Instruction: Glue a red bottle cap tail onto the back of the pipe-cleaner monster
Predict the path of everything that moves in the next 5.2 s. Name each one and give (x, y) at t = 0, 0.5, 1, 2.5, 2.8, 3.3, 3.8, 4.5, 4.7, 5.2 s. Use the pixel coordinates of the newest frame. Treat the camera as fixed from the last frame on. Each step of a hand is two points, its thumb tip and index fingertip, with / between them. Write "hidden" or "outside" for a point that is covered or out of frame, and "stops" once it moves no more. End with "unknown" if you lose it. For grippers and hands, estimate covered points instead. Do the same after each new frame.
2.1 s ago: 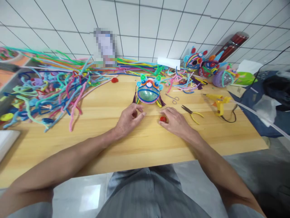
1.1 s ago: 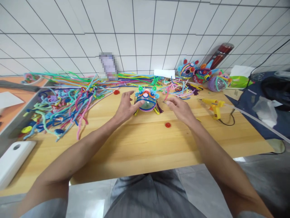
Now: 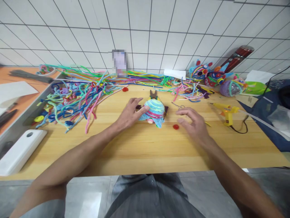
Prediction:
blue pipe-cleaner monster: (154, 111) (156, 114) (155, 120) (157, 120) (157, 120) (157, 120) (157, 120) (154, 119) stops
yellow hot glue gun: (227, 112) (227, 112) (227, 101) (190, 109) (190, 110) (189, 111) (189, 110) (240, 106) (236, 109) (224, 112)
left hand: (148, 108)/(144, 101) (158, 120)/(153, 105) (159, 133)/(151, 108) (162, 134)/(157, 106) (162, 134)/(157, 106) (162, 135)/(157, 106) (162, 135)/(157, 107) (158, 132)/(151, 106) (158, 131)/(151, 106) (158, 136)/(151, 106)
right hand: (177, 118)/(177, 117) (227, 120)/(235, 121) (214, 107)/(219, 107) (188, 112)/(186, 109) (188, 113)/(187, 109) (187, 114)/(185, 110) (186, 114)/(185, 112) (233, 110)/(236, 112) (227, 114)/(234, 115) (191, 131)/(191, 127)

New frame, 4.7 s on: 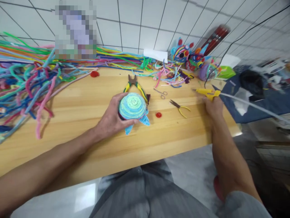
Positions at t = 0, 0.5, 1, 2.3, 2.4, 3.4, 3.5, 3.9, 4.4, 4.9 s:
red bottle cap: (159, 114) (159, 114) (159, 115) (136, 107) stops
left hand: (137, 123)/(127, 95) (137, 128)/(127, 95) (139, 128)/(130, 96) (141, 127)/(132, 97) stops
right hand: (202, 98)/(206, 99) (171, 118)/(171, 114) (160, 118)/(159, 115) (141, 110)/(135, 107) (140, 110)/(135, 106) (137, 109)/(135, 104) stops

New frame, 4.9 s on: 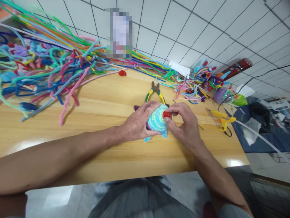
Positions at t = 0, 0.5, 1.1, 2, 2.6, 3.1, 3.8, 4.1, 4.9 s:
blue pipe-cleaner monster: (157, 120) (156, 119) (157, 120) (154, 118) (153, 117) (150, 116) (152, 114) stops
left hand: (161, 136)/(162, 105) (161, 136)/(162, 105) (160, 136)/(162, 104) (155, 129)/(159, 103) (154, 128)/(158, 103) (153, 127)/(155, 103) (152, 125)/(152, 99) (152, 128)/(158, 101) (151, 117)/(153, 96)
right hand: (167, 117)/(165, 114) (167, 117)/(166, 114) (167, 116)/(167, 114) (161, 124)/(159, 114) (159, 125)/(158, 113) (152, 125)/(152, 113) (156, 123)/(154, 109) (150, 122)/(150, 107) (154, 113)/(151, 101)

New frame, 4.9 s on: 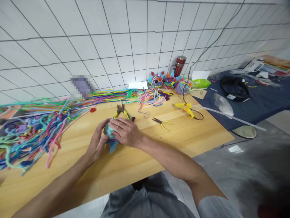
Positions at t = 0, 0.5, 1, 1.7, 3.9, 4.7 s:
blue pipe-cleaner monster: (111, 133) (117, 126) (112, 129) (110, 137) (115, 136) (117, 135)
red bottle cap: hidden (119, 117) (115, 123) (110, 133) (115, 134) (120, 132)
yellow hot glue gun: (185, 108) (185, 108) (185, 108) (185, 108) hidden (146, 112)
left hand: (105, 136)/(106, 120) (116, 134)/(111, 118) (115, 138)/(107, 118) (112, 138)/(111, 131) (118, 144)/(113, 131) (123, 150)/(116, 124)
right hand: (110, 132)/(107, 124) (122, 126)/(122, 111) (118, 135)/(117, 117) (114, 145)/(107, 129) unknown

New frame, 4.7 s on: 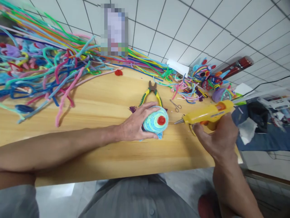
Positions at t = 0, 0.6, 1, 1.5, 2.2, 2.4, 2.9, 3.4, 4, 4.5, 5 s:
yellow hot glue gun: (208, 114) (199, 110) (198, 110) (198, 111) (195, 101) (254, 82) (231, 118) (219, 119) hidden hidden (216, 119)
left hand: (157, 140)/(161, 109) (157, 138)/(162, 109) (157, 138)/(162, 109) (157, 138)/(162, 109) (157, 138)/(161, 109) (155, 137)/(160, 109) (153, 131)/(158, 109) (152, 130)/(158, 109) (153, 135)/(159, 109) stops
right hand: (193, 120)/(208, 117) (190, 117)/(200, 114) (191, 117)/(198, 113) (190, 117)/(198, 114) (186, 110)/(196, 110) (242, 88)/(236, 92) (224, 119)/(230, 124) (215, 121)/(215, 124) (208, 105)/(205, 105) (197, 87)/(198, 89) unknown

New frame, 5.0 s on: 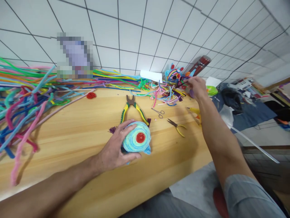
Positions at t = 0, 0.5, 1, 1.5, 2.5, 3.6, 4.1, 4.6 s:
red bottle cap: (140, 137) (141, 144) (141, 144) (141, 144) (141, 144) (141, 144) (141, 144) hidden
dark purple tassel: hidden (181, 109) (145, 125) (151, 125) (155, 114) (167, 110) (167, 115) (154, 112)
left hand: (140, 154)/(137, 125) (137, 134)/(135, 117) (150, 139)/(141, 136) (143, 129)/(138, 138) (151, 109)/(146, 116) (161, 108)/(159, 119) (158, 118)/(156, 129) (150, 143)/(146, 129)

